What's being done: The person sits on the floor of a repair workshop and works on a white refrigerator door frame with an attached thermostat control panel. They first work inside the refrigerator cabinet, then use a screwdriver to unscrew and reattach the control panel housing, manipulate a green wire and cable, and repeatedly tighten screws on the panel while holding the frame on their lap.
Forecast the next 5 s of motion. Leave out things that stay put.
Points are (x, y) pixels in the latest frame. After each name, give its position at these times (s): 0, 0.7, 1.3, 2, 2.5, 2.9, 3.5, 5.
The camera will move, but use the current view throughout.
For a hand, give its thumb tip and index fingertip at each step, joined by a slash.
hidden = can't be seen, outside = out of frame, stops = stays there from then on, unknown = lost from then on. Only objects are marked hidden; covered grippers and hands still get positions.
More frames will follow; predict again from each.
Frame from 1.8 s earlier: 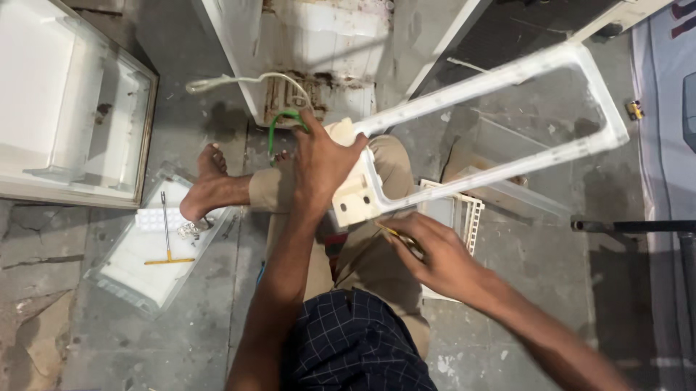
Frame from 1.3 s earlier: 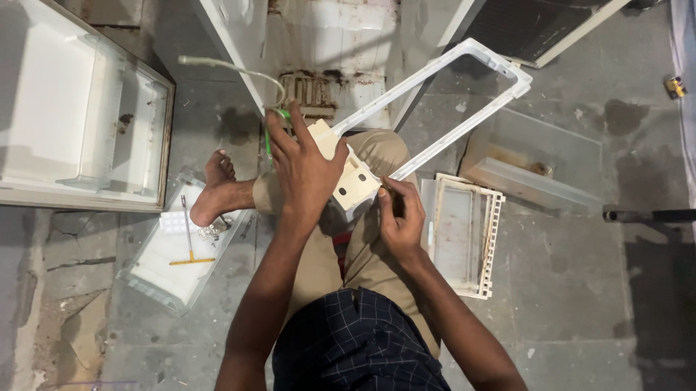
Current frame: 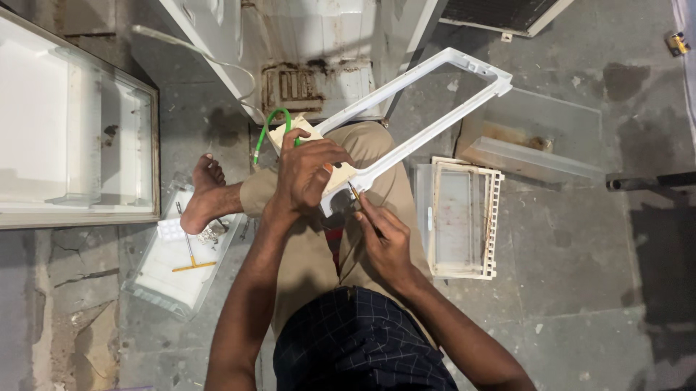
white plastic door frame with thermostat panel and wires: (397, 130) (394, 129) (391, 118) (387, 122) (392, 108) (388, 109) (386, 114) (385, 120)
yellow-handled screwdriver: (363, 209) (351, 199) (345, 194) (348, 196) (343, 192) (350, 197) (359, 193) (376, 192)
cream plastic housing cover: (321, 161) (320, 156) (313, 154) (311, 154) (306, 152) (310, 153) (313, 155) (320, 153)
left hand: (332, 170)/(348, 163) (330, 163)/(344, 153) (321, 163)/(336, 153) (316, 153)/(335, 153) (312, 159)/(327, 151) (322, 165)/(335, 153) (326, 163)/(339, 156) (348, 162)/(355, 158)
right hand: (357, 217)/(359, 194) (343, 208)/(351, 185) (343, 209)/(343, 181) (351, 213)/(338, 214) (341, 207)/(341, 212) (350, 211)/(345, 218) (368, 214)/(367, 223) (383, 212)/(388, 226)

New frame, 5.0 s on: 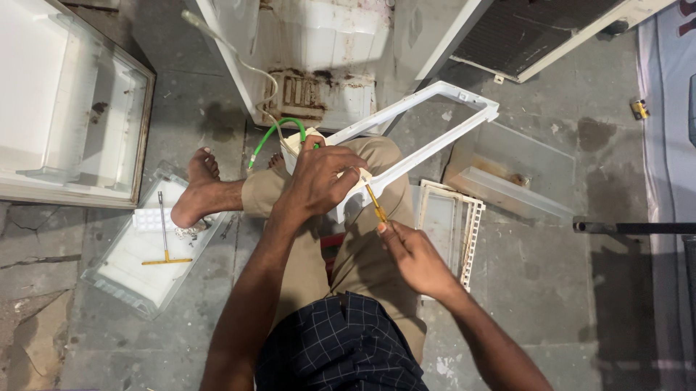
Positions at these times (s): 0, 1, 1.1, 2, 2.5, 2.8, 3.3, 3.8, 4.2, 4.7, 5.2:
yellow-handled screwdriver: (377, 206) (367, 197) (366, 200) (356, 195) (358, 198) (371, 202) (376, 197) (405, 191) (382, 204) (343, 231) (337, 227)
left hand: (356, 174)/(362, 171) (347, 158)/(355, 159) (347, 164)/(353, 162) (335, 144)/(340, 146) (334, 147)/(345, 153) (337, 149)/(349, 157) (352, 165)/(358, 171) (342, 180)/(357, 180) (329, 169)/(351, 169) (333, 160)/(356, 170) (334, 155)/(354, 167)
right hand: (382, 226)/(384, 241) (370, 214)/(363, 216) (369, 216)/(367, 203) (359, 211)/(361, 186) (360, 215)/(362, 191) (372, 218)/(375, 190) (379, 210)/(371, 196) (400, 196)/(392, 182) (372, 225)/(369, 208) (342, 245)/(346, 221) (336, 238)/(336, 218)

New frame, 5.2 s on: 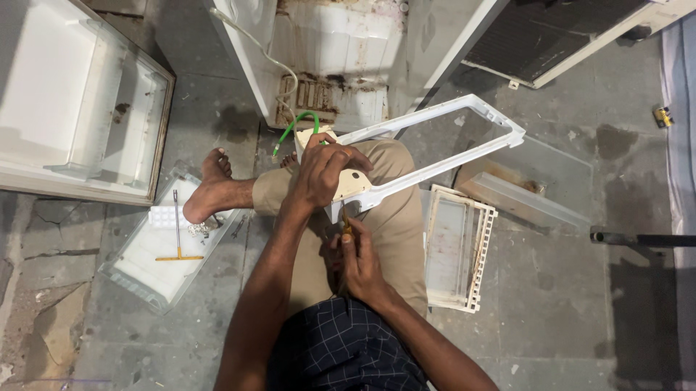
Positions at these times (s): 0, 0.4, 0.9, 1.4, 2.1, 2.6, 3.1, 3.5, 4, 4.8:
white plastic door frame with thermostat panel and wires: (411, 152) (409, 152) (416, 144) (416, 140) (417, 139) (423, 144) (432, 176) (444, 174) (441, 175) (438, 172)
yellow-handled screwdriver: (347, 228) (348, 221) (357, 227) (362, 230) (362, 240) (356, 256) (346, 195) (335, 199) (340, 194) (344, 192)
cream plastic housing cover: (339, 172) (339, 171) (338, 174) (336, 175) (337, 174) (323, 182) (321, 186) (318, 190) stops
left hand: (346, 156)/(365, 169) (347, 156)/(364, 169) (347, 167)/(363, 178) (341, 168)/(359, 172) (326, 164)/(296, 147) (305, 169)/(293, 160) (298, 163)/(294, 164) (292, 169)/(282, 149) (292, 160)/(291, 154) (289, 190)/(291, 184)
right hand: (346, 239)/(346, 220) (346, 229)/(349, 213) (356, 232)/(356, 216) (359, 241)/(354, 225) (359, 242)/(360, 235) (357, 262)/(362, 256) (329, 195)/(340, 184) (327, 200)/(332, 190) (331, 195)/(336, 187) (333, 194)/(341, 187)

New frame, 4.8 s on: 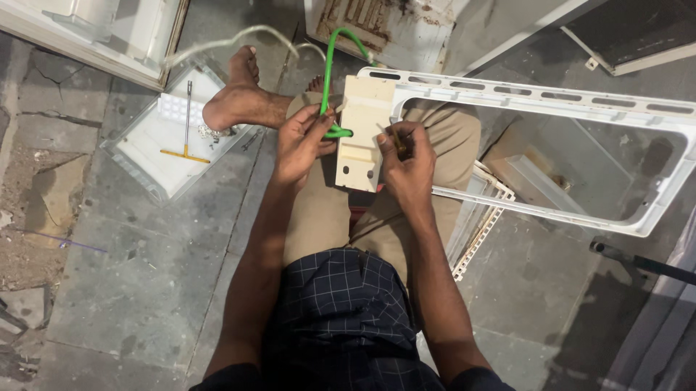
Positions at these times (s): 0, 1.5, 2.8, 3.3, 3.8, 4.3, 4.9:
white plastic door frame with thermostat panel and wires: (511, 147) (488, 147) (478, 131) (480, 129) (487, 129) (491, 123) (464, 138)
yellow-handled screwdriver: (394, 139) hidden (466, 124) (458, 116) (449, 108) (425, 117) (460, 124)
cream plastic housing cover: (364, 133) (381, 118) (417, 94) (419, 87) (400, 100) (391, 120) (435, 135)
left hand: (329, 118)/(333, 111) (354, 83)/(374, 56) (362, 79)/(370, 61) (370, 70)/(371, 38) (366, 68)/(377, 49) (369, 88)/(371, 54) (400, 117)/(401, 52)
right hand: (381, 138)/(392, 132) (352, 178)/(382, 148) (439, 136)/(443, 109) (445, 121)/(443, 86) (438, 130)/(434, 93) (394, 129)/(415, 91) (387, 177)/(460, 106)

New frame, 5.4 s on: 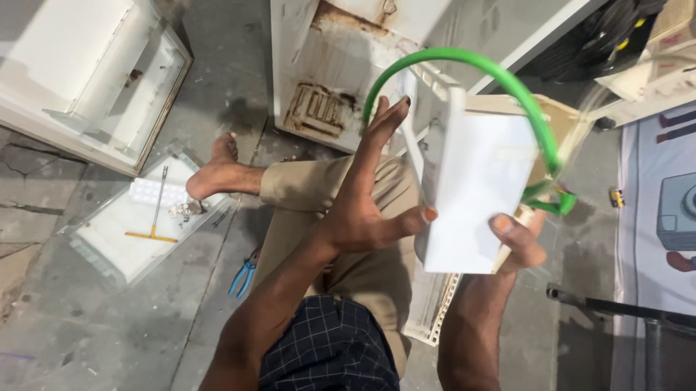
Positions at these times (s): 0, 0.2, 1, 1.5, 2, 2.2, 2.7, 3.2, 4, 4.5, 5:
white plastic door frame with thermostat panel and wires: (462, 168) (453, 131) (260, 171) (304, 160) (303, 158) (302, 157) (299, 157) (297, 155) (294, 157) (278, 168) (276, 180)
cream plastic housing cover: (538, 152) (589, 123) hidden hidden hidden hidden hidden hidden hidden hidden (358, 180)
left hand: (428, 219)/(394, 114) (427, 211)/(386, 120) (378, 238)/(361, 170) (373, 226)/(354, 152) (372, 216)/(364, 154) (368, 226)/(365, 168) (363, 217)/(359, 168) (363, 223)/(361, 171) (357, 222)/(361, 178) (338, 237)/(329, 192) (321, 246)/(304, 201)
right hand: (503, 218)/(515, 152) (535, 217)/(516, 149) (395, 179)/(367, 159) (411, 174)/(383, 156) (407, 170)/(379, 154) (405, 168)/(376, 155) (403, 168)/(375, 155) (403, 168)/(374, 154) (405, 173)/(377, 158) (395, 170)/(370, 157) (357, 171)/(338, 169)

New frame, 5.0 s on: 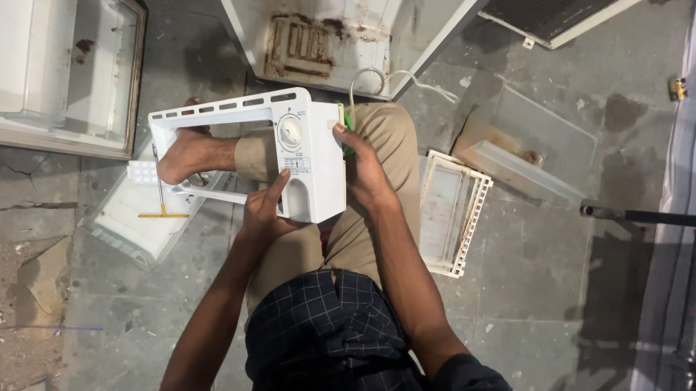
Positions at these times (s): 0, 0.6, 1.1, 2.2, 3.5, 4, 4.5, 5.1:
white plastic door frame with thermostat panel and wires: (248, 152) (248, 153) (255, 147) (302, 124) stops
yellow-handled screwdriver: hidden hidden hidden hidden (456, 187) (420, 219) (386, 218) (387, 222)
cream plastic housing cover: (343, 136) (346, 133) (369, 124) hidden hidden hidden hidden hidden
left hand: (315, 213)/(285, 170) (313, 209)/(284, 167) (327, 206)/(306, 155) (381, 209)/(402, 159) (416, 225)/(420, 147) (409, 219)/(418, 149) (388, 196)/(414, 150) (400, 199)/(409, 143)
right hand: (338, 126)/(317, 125) (337, 129)/(326, 124) (363, 123)/(342, 129) (445, 160)/(435, 165) (448, 188)/(472, 168) (411, 222)/(409, 233) (370, 232)/(369, 221) (382, 241)/(374, 232)

